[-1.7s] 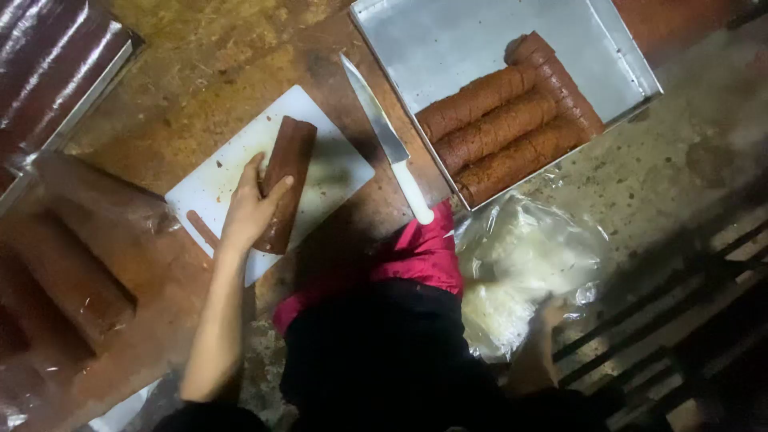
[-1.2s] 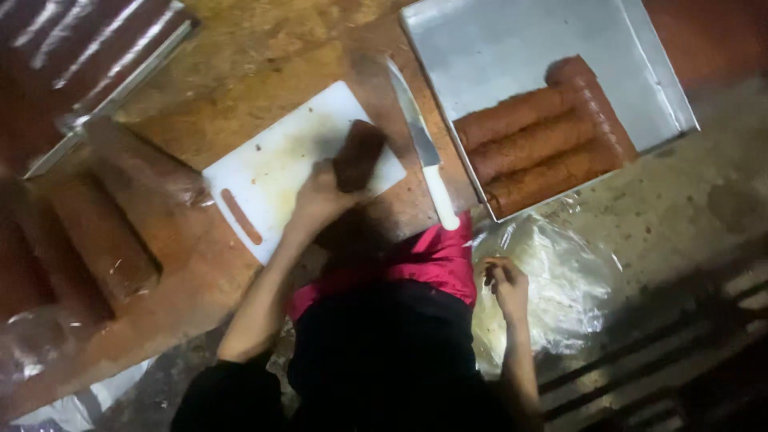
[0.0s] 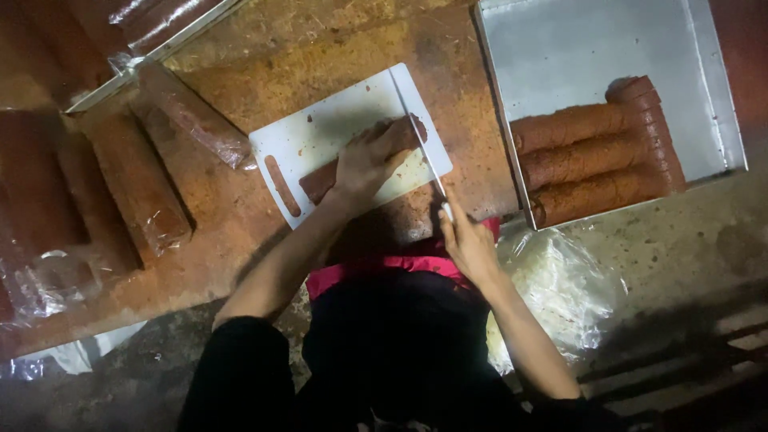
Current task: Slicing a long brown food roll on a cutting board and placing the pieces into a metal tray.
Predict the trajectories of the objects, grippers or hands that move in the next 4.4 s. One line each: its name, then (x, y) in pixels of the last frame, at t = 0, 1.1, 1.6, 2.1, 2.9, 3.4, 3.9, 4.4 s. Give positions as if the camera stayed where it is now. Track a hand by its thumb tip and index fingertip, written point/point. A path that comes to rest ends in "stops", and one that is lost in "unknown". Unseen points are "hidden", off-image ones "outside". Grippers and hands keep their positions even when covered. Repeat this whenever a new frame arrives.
white-handled knife: (426, 156) (422, 181) (416, 185) (383, 127) (402, 194) (377, 153) (404, 219) (387, 195)
left hand: (406, 147)/(403, 135) (406, 154)/(405, 126) (396, 161)/(398, 137) (390, 160)/(388, 138) (381, 167)/(380, 143) (378, 163)/(375, 140) (366, 184)/(360, 150) (369, 172)/(367, 148)
right hand: (442, 217)/(444, 188) (438, 233)/(433, 196) (444, 259)/(441, 223) (399, 185)/(397, 148) (429, 267)/(424, 230) (384, 211)/(385, 172) (429, 287)/(423, 242) (403, 258)/(401, 218)

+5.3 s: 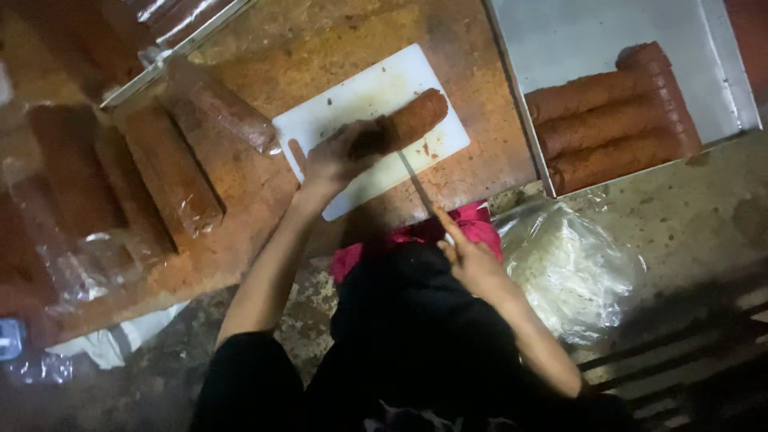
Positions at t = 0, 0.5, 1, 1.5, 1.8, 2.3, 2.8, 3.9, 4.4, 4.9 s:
white-handled knife: (419, 190) (408, 177) (383, 141) (409, 179) (395, 176) (389, 183) (400, 189) (393, 196) (358, 172) (372, 202)
left hand: (379, 157)/(376, 124) (381, 155)/(375, 128) (383, 150)/(374, 133) (374, 167)/(361, 134) (370, 162)/(367, 143) (370, 163)/(364, 138) (369, 177)/(358, 150) (354, 188)/(340, 154) (346, 174)/(339, 163) (349, 177)/(334, 151)
right hand: (440, 248)/(434, 208) (429, 240)/(424, 206) (386, 191)/(382, 154) (424, 244)/(415, 202) (413, 237)/(405, 200) (404, 234)/(396, 198) (420, 254)/(408, 216) (412, 262)/(403, 216) (373, 226)/(360, 189) (394, 258)/(386, 224)

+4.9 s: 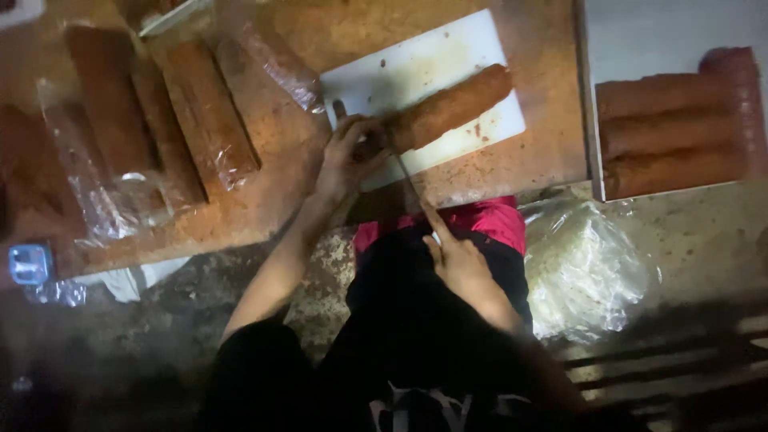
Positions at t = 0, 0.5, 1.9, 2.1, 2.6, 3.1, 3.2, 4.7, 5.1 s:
white-handled knife: (408, 180) (531, 121) (522, 97) stops
brown cake roll: (434, 115) (442, 115) outside outside stops
brown cake roll: (271, 58) (271, 58) (271, 58) (271, 58) (271, 58) (270, 29) (286, 32) (435, 124) (425, 112)
clear plastic wrapper: (274, 60) (274, 60) (274, 60) (274, 60) (274, 60) (269, 29) (285, 32) (637, 103) (657, 288)
left hand: (391, 152)/(381, 122) (411, 167)/(386, 114) outside outside (322, 29)/(269, 17) (306, 26)/(244, 23) (332, 42)/(258, 27) (438, 140)/(431, 114) (433, 136)/(411, 102)
right hand: (427, 243)/(422, 206) (531, 169)/(545, 175) outside outside outside (521, 159)/(523, 149) (493, 162)/(492, 148) (739, 174)/(723, 185) (596, 315)/(593, 320)

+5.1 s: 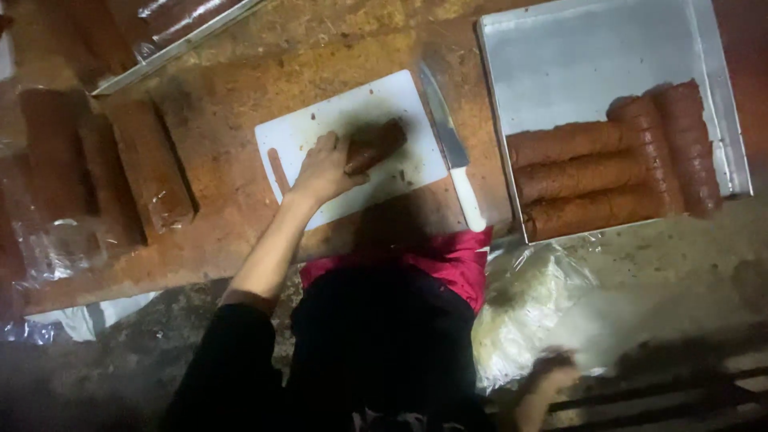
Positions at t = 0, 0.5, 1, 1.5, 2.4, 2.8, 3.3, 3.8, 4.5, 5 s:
white-handled knife: (452, 149) (452, 149) (447, 142) (403, 155) (412, 194) (392, 162) (385, 166) (385, 182) (385, 189) (375, 182)
clear plastic wrapper: (612, 324) (549, 306) hidden hidden hidden hidden hidden hidden hidden hidden
left hand: (365, 178)/(344, 147) (365, 167)/(352, 129) (379, 172)/(366, 129) (395, 151)/(394, 133) (389, 140)/(389, 129) (382, 148)/(375, 131) (381, 151)/(376, 131) (370, 159)/(367, 138) (369, 160)/(366, 140) (365, 164)/(357, 144)
right hand: (556, 354)/(554, 359) (494, 296)/(487, 301) (445, 198)/(461, 163) (413, 209)/(413, 175) (422, 247)/(421, 213) (406, 226)/(404, 193) (394, 215)/(394, 180) (396, 236)/(394, 204) (393, 239)/(394, 205) (389, 246)/(387, 212)

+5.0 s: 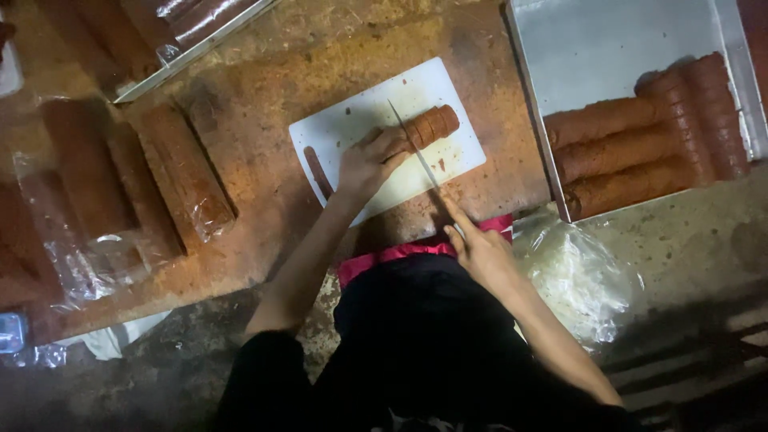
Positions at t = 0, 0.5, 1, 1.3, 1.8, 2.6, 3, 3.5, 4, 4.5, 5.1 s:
white-handled knife: (427, 170) (395, 122) (442, 205) (422, 187) (390, 136) (424, 207) (375, 139) (415, 219) (394, 196) (392, 197) (386, 203)
left hand: (410, 154)/(400, 135) (409, 151)/(404, 139) (395, 161)/(393, 136) (395, 160)/(395, 154) (393, 158)/(391, 144) (383, 170)/(378, 150) (384, 167)/(381, 147) (385, 174)/(378, 149) (380, 175)/(373, 153) (375, 172)/(368, 153) (375, 180)/(364, 167)
right hand: (448, 233)/(443, 200) (413, 176)/(407, 143) (465, 281)/(458, 235) (446, 254)/(438, 214) (405, 190)/(400, 155) (445, 265)/(438, 225) (391, 193)/(386, 153) (435, 281)/(428, 240) (417, 258)/(406, 214) (406, 251)/(400, 211) (413, 267)/(403, 227)

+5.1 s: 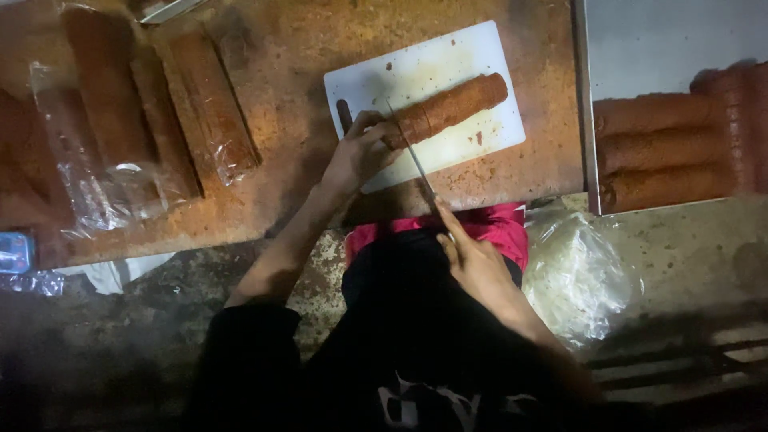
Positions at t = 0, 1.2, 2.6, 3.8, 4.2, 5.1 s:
white-handled knife: (421, 173) (523, 103) (538, 108) stops
brown cake roll: (434, 114) (434, 115) outside hidden hidden hidden
brown cake roll: (214, 104) (214, 104) (214, 104) (349, 113) (387, 152) (416, 111)
clear plastic wrapper: (216, 109) (216, 109) hidden (347, 110) (438, 158) hidden
left hand: (406, 149)/(398, 133) (405, 157)/(384, 120) outside (354, 95)/(317, 80) (386, 121)/(372, 125) (426, 140)/(389, 106)
right hand: (439, 242)/(434, 201) (513, 156)/(528, 112) (760, 212)/outside (414, 180)/(410, 116) (454, 123)/(436, 123) unknown

